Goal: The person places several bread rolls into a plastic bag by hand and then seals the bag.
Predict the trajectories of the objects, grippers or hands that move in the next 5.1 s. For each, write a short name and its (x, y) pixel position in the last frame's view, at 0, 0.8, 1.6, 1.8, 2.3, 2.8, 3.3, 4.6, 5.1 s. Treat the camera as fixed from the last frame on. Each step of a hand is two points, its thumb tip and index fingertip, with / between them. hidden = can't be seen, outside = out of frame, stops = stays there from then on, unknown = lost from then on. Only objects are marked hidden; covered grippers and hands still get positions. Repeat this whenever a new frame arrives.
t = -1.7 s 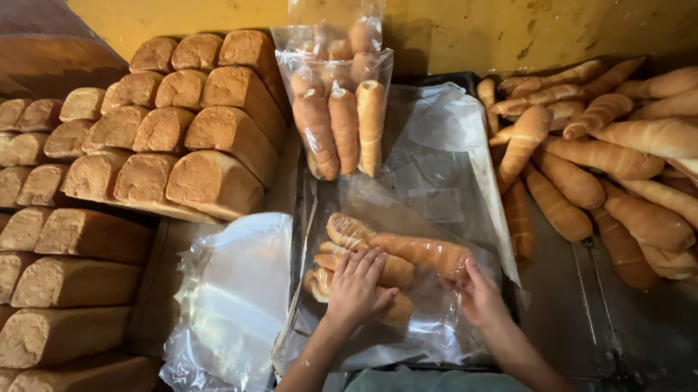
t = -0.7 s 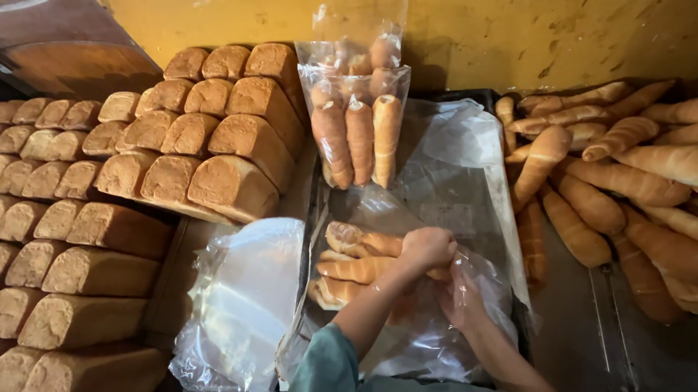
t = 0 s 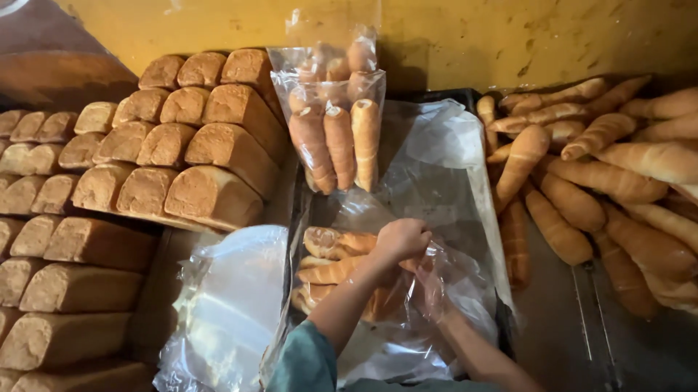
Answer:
cone-shaped bread roll: (365, 244) (364, 246) (363, 250) (397, 257) (397, 257) (354, 254) (366, 254) (360, 250) (370, 251)
left hand: (428, 233)/(426, 235) (427, 232)/(425, 234) (426, 237)/(423, 240) (396, 237)/(391, 230) (393, 245)/(388, 241) (429, 254)/(423, 247) (437, 261)/(430, 261) (444, 281)/(442, 255) (390, 278)/(384, 246)
right hand: (425, 273)/(412, 259) (420, 260)/(413, 244) (416, 262)/(408, 251) (419, 263)/(408, 256) (413, 261)/(398, 252) (421, 263)/(407, 254) (415, 273)/(416, 255) (434, 264)/(428, 251) (452, 295)/(443, 289)

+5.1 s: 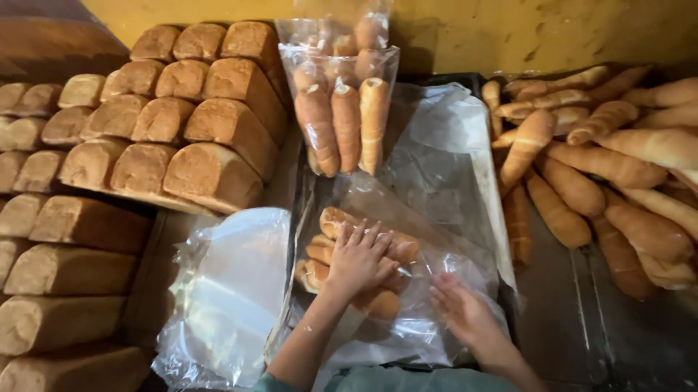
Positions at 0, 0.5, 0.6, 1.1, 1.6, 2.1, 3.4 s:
left hand: (396, 263)/(389, 231) (373, 291)/(372, 278) (366, 312)/(367, 296) (341, 336)/(342, 323) (337, 333)/(340, 322) (343, 342)/(345, 328) (347, 339)/(349, 328)
right hand: (452, 282)/(443, 275) (452, 289)/(440, 285) (442, 289)/(432, 288) (546, 303)/(533, 280) (527, 328)/(549, 301) (454, 338)/(451, 320) (455, 307)/(459, 296)

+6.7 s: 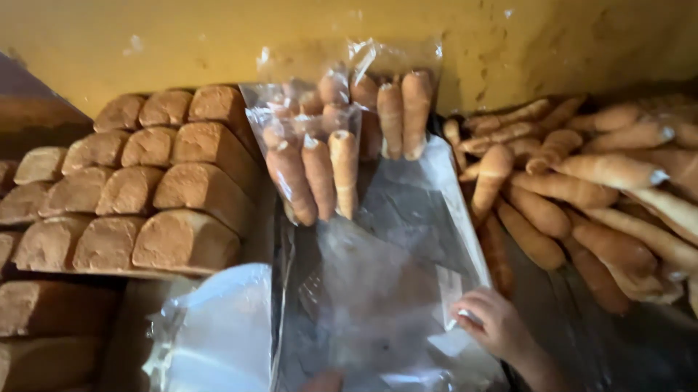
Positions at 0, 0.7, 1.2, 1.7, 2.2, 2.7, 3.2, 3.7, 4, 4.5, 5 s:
clear plastic bag: (376, 289) (379, 287) (389, 310) (371, 302) (381, 306) (398, 317) (402, 306) (399, 297) (402, 292) (413, 306) (412, 310)
cone-shaped bread roll: (495, 253) (495, 253) (495, 253) (495, 253) (495, 253) (495, 253) (495, 253) (495, 253) (495, 253) (495, 253) (507, 263)
right hand: (454, 320)/(457, 309) (499, 378)/(498, 373) (443, 345)/(437, 327) (427, 368)/(420, 340) (439, 347)/(436, 350) (447, 343)/(465, 324) (442, 374)/(426, 353) (432, 330)/(440, 300) (428, 349)/(429, 313) (502, 304)/(514, 276) (503, 303)/(509, 276)

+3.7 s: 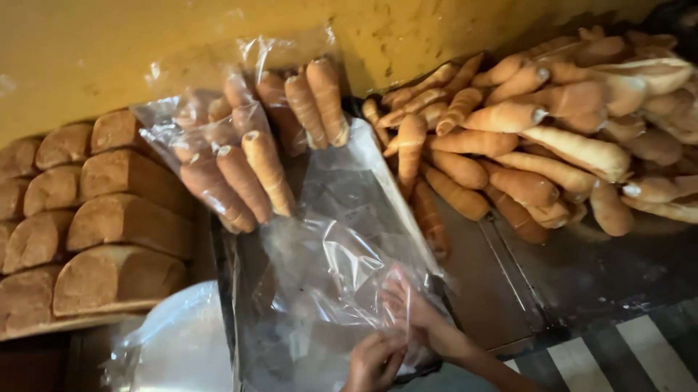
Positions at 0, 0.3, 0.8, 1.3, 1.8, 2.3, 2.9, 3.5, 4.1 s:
clear plastic bag: (344, 278) (346, 273) (354, 283) (354, 286) (351, 289) (325, 285) (311, 285) (332, 284) (364, 290)
cone-shaped bread roll: (431, 220) (431, 220) (431, 220) (440, 219) (550, 267) (438, 327) (363, 298) (365, 281) (356, 277)
left hand: (402, 348)/(403, 341) (385, 339)/(382, 335) (386, 328)/(383, 324) (393, 336)/(389, 333) (398, 316)/(395, 311) (389, 323)/(387, 312) (398, 346)/(397, 326) (384, 334)/(376, 316) (423, 357)/(417, 354)
right hand: (388, 298)/(392, 269) (386, 317)/(383, 284) (446, 257)/(451, 229) (446, 256)/(445, 230) (572, 223)/(528, 220) (419, 326)/(400, 295) (353, 306)/(349, 276) (365, 301)/(349, 271) (379, 290)/(355, 274)

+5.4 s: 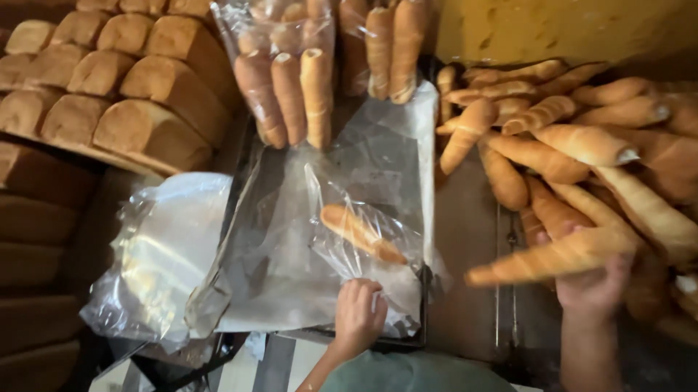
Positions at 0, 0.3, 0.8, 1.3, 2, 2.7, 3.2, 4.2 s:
clear plastic bag: (360, 234) (360, 228) (347, 235) (321, 236) (332, 246) (335, 244) (333, 240) (336, 237)
cone-shaped bread roll: (551, 257) (473, 314) (385, 272) (311, 251) (308, 247) (312, 238) (315, 232) (315, 232)
cone-shaped bread roll: (557, 211) (557, 211) (557, 211) (557, 211) (557, 211) (557, 211) (557, 211) (555, 258)
left hand: (380, 297)/(376, 287) (386, 295)/(384, 287) (383, 305)/(383, 286) (373, 306)/(373, 294) (379, 317)/(381, 306) (379, 322)/(383, 313) (366, 307)/(365, 303) (365, 306)/(366, 298)
right hand: (604, 256)/(595, 237) (450, 294)/(436, 269) (358, 261)/(361, 229) (296, 258)/(296, 234) (325, 267)/(312, 243) (330, 261)/(315, 237) (427, 306)/(427, 300) (564, 268)/(610, 246)

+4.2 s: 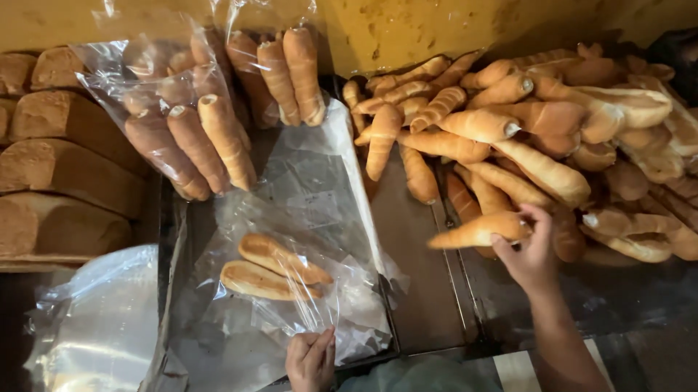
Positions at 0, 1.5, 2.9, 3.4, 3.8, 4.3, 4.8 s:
clear plastic bag: (284, 278) (288, 288) (281, 297) (292, 295) (288, 295) (291, 295) (294, 288)
cone-shaped bread roll: (282, 259) (282, 259) (282, 259) (282, 259) (285, 259) (260, 247) (267, 250)
cone-shaped bread roll: (265, 282) (265, 282) (265, 282) (251, 266) (257, 272) (250, 274) (250, 274)
cone-shaped bread roll: (483, 231) (315, 313) (244, 295) (233, 294) (231, 302) (239, 306) (239, 306)
left hand: (333, 336)/(331, 328) (343, 344)/(338, 326) (349, 357)/(352, 348) (295, 299)/(281, 271) (276, 296)/(256, 266) (312, 271)/(293, 244) (338, 251)/(333, 251)
right hand: (492, 237)/(521, 206) (342, 329)/(322, 299) (286, 318)/(263, 310) (319, 299)/(296, 288) (334, 291)/(307, 268) (318, 283)/(311, 272) (332, 272)/(330, 261)

